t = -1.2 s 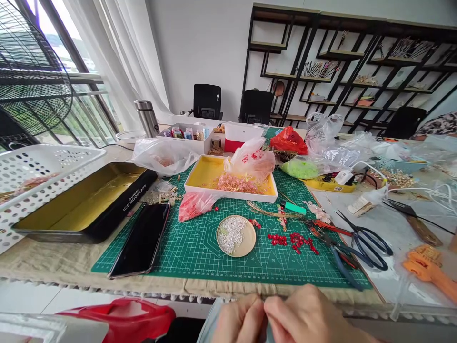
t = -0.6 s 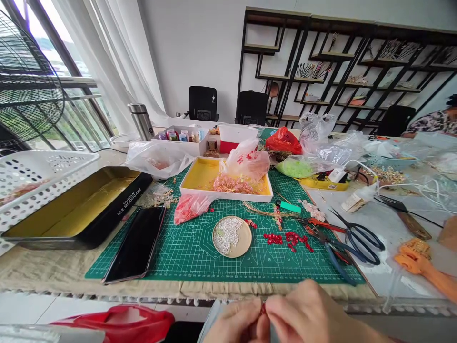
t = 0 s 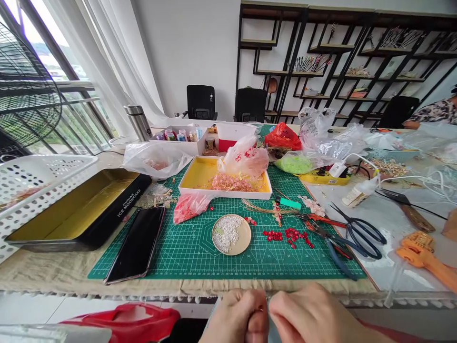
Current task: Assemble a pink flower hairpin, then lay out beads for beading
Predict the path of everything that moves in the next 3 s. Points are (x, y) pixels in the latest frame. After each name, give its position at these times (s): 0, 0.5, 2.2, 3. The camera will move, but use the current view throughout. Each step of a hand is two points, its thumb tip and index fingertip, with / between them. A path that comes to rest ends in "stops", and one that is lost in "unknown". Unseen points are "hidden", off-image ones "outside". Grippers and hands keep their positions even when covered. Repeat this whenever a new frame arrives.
thin wire with red bead: (265, 307) (265, 305) (253, 299) hidden
left hand: (262, 279)/(254, 331) (271, 291)/(250, 320) (250, 308)/(248, 310) (237, 240)/(225, 267)
right hand: (279, 309)/(283, 329) (265, 318)/(280, 324) (256, 304)/(262, 303) (264, 262)/(263, 275)

